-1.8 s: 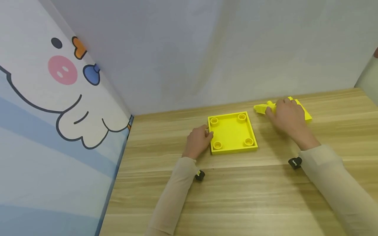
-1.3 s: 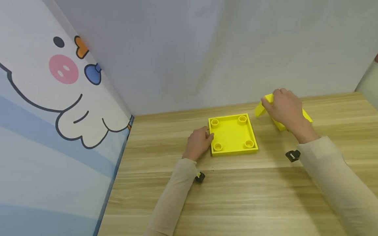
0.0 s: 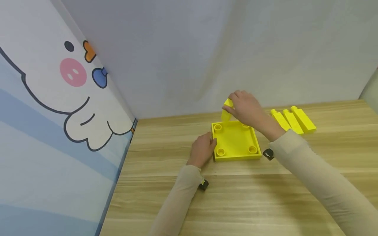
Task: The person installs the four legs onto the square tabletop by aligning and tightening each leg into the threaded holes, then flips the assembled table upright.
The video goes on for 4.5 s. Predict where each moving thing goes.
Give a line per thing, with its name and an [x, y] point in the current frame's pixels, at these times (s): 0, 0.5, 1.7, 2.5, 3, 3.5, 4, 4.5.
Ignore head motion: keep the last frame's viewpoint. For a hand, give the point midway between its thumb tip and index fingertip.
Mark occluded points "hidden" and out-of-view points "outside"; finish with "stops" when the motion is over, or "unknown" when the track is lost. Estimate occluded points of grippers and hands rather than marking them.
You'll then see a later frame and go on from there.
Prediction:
yellow table leg: [227, 111] [220, 115] [217, 119] stops
left hand: [210, 137] [210, 137] [211, 139] [211, 136] [211, 139] [211, 138] [211, 135] [211, 124]
right hand: [223, 106] [215, 109] [212, 113] [221, 119] [237, 124] [246, 129] [247, 131] [247, 132]

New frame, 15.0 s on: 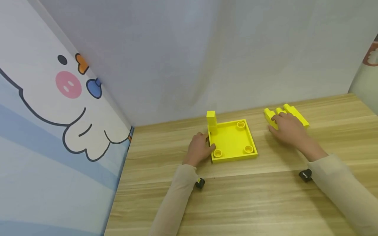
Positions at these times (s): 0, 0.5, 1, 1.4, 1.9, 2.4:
yellow table leg: [284, 116] [284, 117] [282, 117] [274, 117] [272, 114] [263, 111]
right hand: [263, 123] [272, 125] [273, 130] [272, 119] [268, 112] [256, 109]

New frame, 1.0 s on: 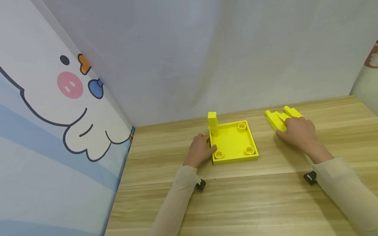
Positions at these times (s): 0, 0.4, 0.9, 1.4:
yellow table leg: [284, 118] [275, 118] [274, 116] [264, 112]
right hand: [275, 131] [274, 120] [270, 114] [258, 110]

